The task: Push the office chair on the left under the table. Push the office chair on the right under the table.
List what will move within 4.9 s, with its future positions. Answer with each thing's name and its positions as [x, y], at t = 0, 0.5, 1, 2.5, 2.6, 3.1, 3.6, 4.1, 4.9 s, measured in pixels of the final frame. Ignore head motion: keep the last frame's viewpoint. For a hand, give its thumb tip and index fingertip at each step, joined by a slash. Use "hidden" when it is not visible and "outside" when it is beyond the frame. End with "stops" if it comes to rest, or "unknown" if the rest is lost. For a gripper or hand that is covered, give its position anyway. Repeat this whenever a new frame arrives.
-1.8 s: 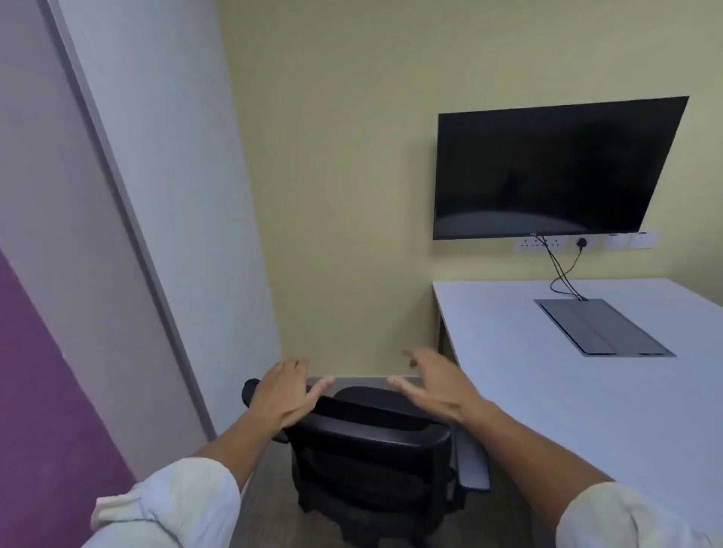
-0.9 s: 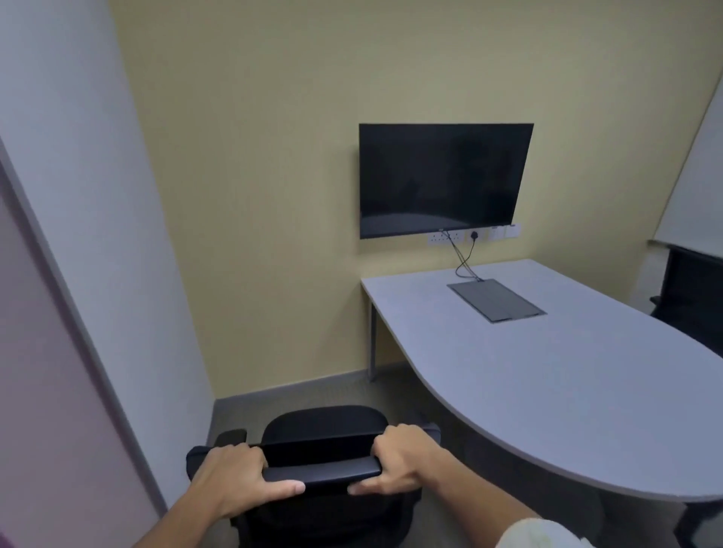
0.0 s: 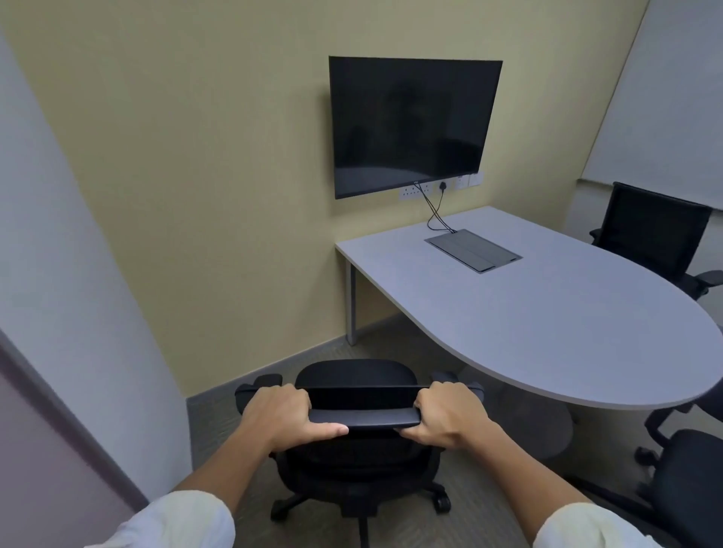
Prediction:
black office chair: [356, 446] [353, 368] [342, 317] [359, 271] [360, 270] [360, 271] [372, 278] stops
left hand: [345, 431]/[289, 421] [320, 351]/[281, 342] [298, 302]/[277, 288] [331, 239]/[324, 232] [330, 239]/[326, 231] [341, 219]/[339, 233] [396, 224]/[391, 224] [567, 238]/[546, 227] outside
right hand: [397, 424]/[432, 422] [363, 353]/[389, 357] [333, 303]/[353, 309] [351, 245]/[354, 245] [351, 243]/[353, 244] [343, 234]/[354, 238] [417, 267]/[424, 255] [673, 325]/[697, 295] outside

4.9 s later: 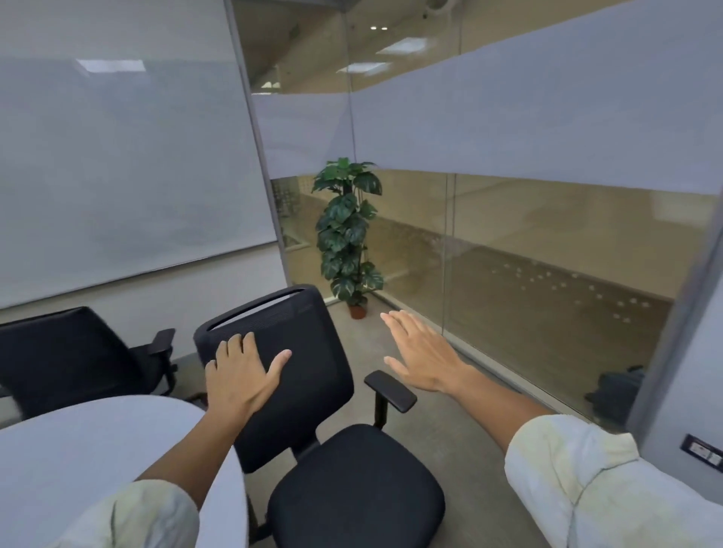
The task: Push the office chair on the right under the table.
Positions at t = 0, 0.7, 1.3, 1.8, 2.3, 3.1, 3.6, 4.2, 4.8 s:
black office chair: [311, 435] [311, 435] [311, 435] [311, 435] [276, 388] [330, 390] [367, 383] [383, 379] [384, 378]
left hand: [283, 349]/[247, 338] [367, 280]/[333, 284] [343, 271]/[317, 280] [326, 266]/[307, 275] [311, 271]/[298, 281] [336, 287]/[316, 284] [400, 303]/[399, 301] [415, 303]/[419, 326] [411, 327]/[422, 340]
right hand: [385, 356]/[385, 311] [451, 279]/[443, 251] [402, 264]/[391, 243] [365, 253]/[353, 237] [335, 252]/[319, 238] [315, 282]/[296, 273] [348, 280]/[343, 280] [388, 299]/[381, 296] [385, 310]/[378, 310]

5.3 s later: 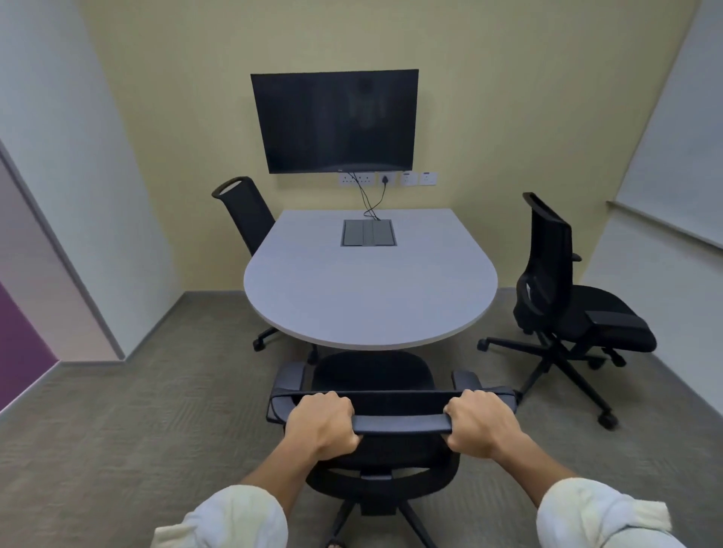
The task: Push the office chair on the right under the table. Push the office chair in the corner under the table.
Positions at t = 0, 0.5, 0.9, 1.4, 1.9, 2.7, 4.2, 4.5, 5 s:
black office chair: [384, 441] [374, 415] [378, 392] [382, 394] [460, 344] stops
black office chair: [563, 299] [563, 299] [563, 299] [563, 299] [563, 299] [563, 299] [564, 283] [565, 287] [576, 302]
left hand: [352, 431]/[338, 431] [340, 375]/[332, 378] [351, 338]/[343, 339] [360, 341]/[348, 341] [388, 290]/[376, 286] [534, 224]/[515, 198] [531, 223]/[535, 202] [538, 222]/[541, 215] [577, 240]/[565, 236]
right hand: [457, 431]/[464, 431] [433, 377]/[440, 376] [437, 340]/[443, 338] [421, 340]/[438, 335] [458, 288]/[467, 274] [581, 224]/[600, 206] [538, 224]/[551, 216] [565, 233]/[576, 229] [624, 248]/[644, 254]

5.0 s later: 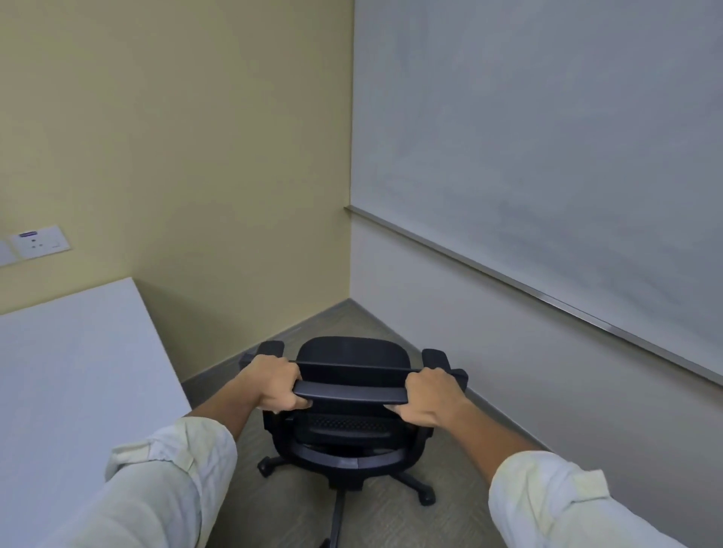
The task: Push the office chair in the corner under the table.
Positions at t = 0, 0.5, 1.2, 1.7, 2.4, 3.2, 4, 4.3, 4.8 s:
black office chair: [350, 412] [376, 440] [367, 376] [367, 357] [353, 355] [285, 330] [228, 323] [205, 324] [188, 325]
left hand: [308, 402]/[284, 397] [353, 444]/[334, 449] [341, 353]/[327, 359] [369, 333]/[358, 343] [371, 333]/[364, 348] [316, 279]/[317, 291] [252, 267]/[253, 272] [225, 267]/[228, 268] [205, 266]/[210, 269]
right hand: [385, 402]/[416, 399] [449, 426]/[480, 420] [419, 342]/[439, 337] [426, 310]/[438, 303] [405, 297]/[413, 285] [317, 250]/[315, 251] [234, 241]/[230, 244] [204, 240]/[206, 244] [186, 244]/[186, 247]

